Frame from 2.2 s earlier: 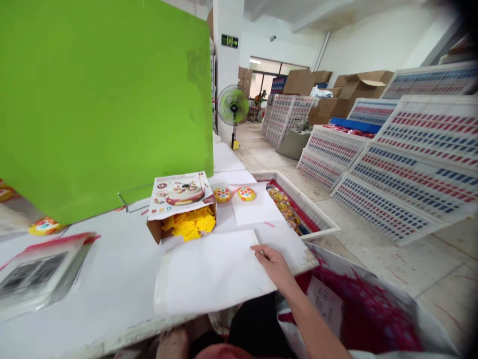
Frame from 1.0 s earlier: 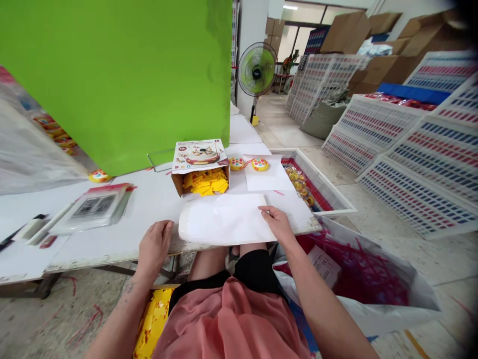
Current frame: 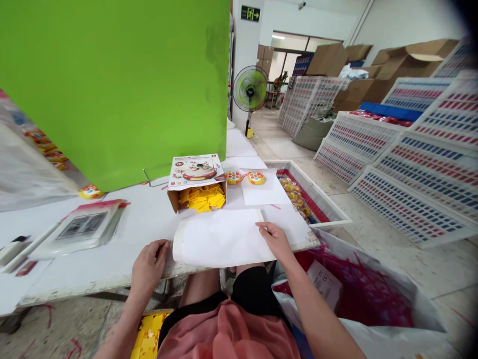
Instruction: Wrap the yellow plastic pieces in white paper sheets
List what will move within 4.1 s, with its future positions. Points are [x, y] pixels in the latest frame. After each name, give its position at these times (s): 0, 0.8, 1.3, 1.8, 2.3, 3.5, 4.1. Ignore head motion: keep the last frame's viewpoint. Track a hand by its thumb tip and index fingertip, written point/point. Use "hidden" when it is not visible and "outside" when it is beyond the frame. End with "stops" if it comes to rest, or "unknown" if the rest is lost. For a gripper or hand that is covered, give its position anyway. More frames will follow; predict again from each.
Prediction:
left hand: [169, 245]/[168, 244] [169, 245]/[169, 244] [169, 245]/[169, 244] [171, 242]/[175, 235] [158, 240]/[167, 234] [169, 276]/[175, 278] [181, 244]/[174, 230]

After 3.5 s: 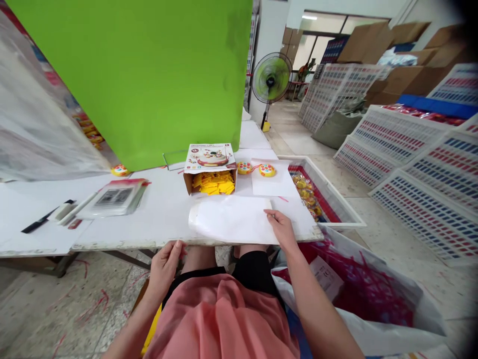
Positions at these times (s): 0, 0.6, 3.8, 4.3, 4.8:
large curled white paper sheet: [232, 218] [231, 223] outside outside [64, 135]
left hand: [181, 244]/[186, 247] [192, 220]/[187, 208] outside outside unknown

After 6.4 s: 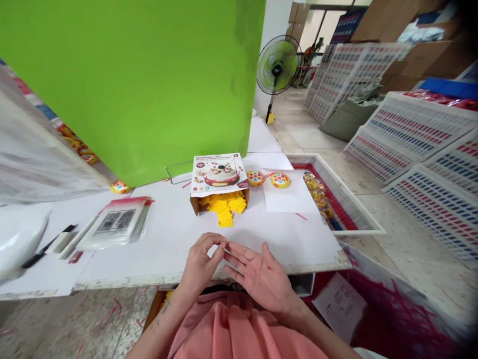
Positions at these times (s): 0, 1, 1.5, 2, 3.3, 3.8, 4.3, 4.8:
flat glossy white paper sheet: [288, 194] [288, 194] [288, 194] [286, 228] [252, 311] [236, 300] [238, 297] [239, 297]
round yellow toy with red strap: [280, 181] [279, 181] [282, 192] [315, 200] [280, 194] stops
left hand: [224, 245]/[228, 245] [211, 273]/[217, 268] [267, 255]/[272, 245] [296, 295]/[294, 247] [212, 290]/[217, 286] [200, 285]/[210, 279] [197, 280]/[207, 281] [196, 282]/[189, 258]
right hand: [265, 241]/[233, 243] [277, 189]/[283, 177] [281, 197]/[284, 187] [321, 209]/[324, 193] [309, 298]/[296, 277] [264, 284]/[270, 249] stops

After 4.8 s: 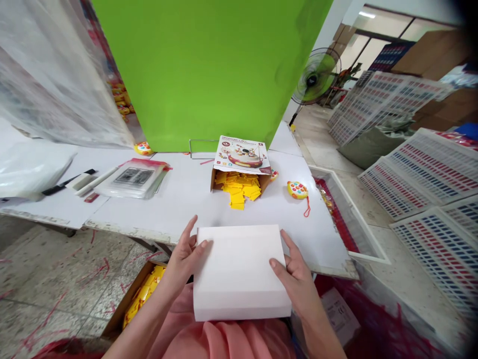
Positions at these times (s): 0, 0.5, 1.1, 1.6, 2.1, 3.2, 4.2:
flat glossy white paper sheet: [241, 272] [250, 261] [275, 263] [276, 265] [275, 258] [238, 274] [231, 282]
left hand: [207, 242]/[201, 222] [210, 248]/[208, 226] [222, 265]/[225, 252] [214, 235]/[213, 226] [227, 249]/[218, 235] [195, 247]/[190, 232] [184, 251]/[178, 240]
right hand: [275, 258]/[284, 233] [290, 254]/[307, 234] [316, 260]/[337, 250] [317, 270]/[333, 258] [316, 272]/[331, 260] [280, 232]/[282, 216] [271, 234]/[271, 223]

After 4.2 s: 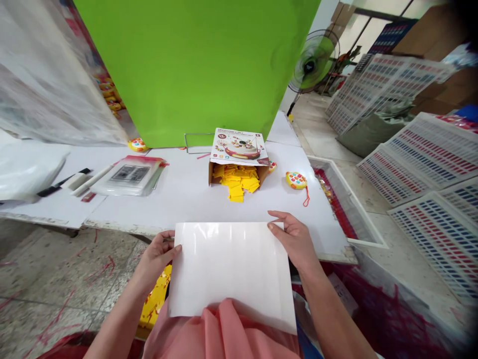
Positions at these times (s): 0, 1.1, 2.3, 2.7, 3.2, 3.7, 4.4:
flat glossy white paper sheet: [232, 272] [227, 239] [247, 261] [253, 278] [254, 275] [246, 271] [241, 266]
left hand: [184, 245]/[178, 235] [191, 226]/[189, 220] [248, 231]/[251, 226] [253, 240]/[254, 233] [260, 234]/[260, 229] [251, 236]/[251, 228] [252, 237]/[244, 232]
right hand: [271, 225]/[270, 214] [282, 245]/[282, 237] [277, 235]/[276, 218] [271, 235]/[264, 225] [278, 229]/[273, 221] [286, 227]/[283, 220] [271, 225]/[268, 226]

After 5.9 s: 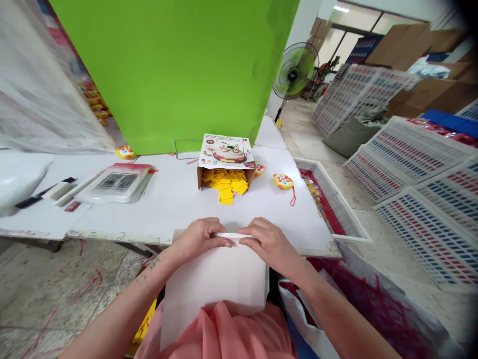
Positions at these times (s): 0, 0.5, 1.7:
flat glossy white paper sheet: [217, 279] [216, 277] [224, 272]
left hand: [232, 245]/[227, 242] [228, 240]/[224, 237] [220, 238]/[222, 236]

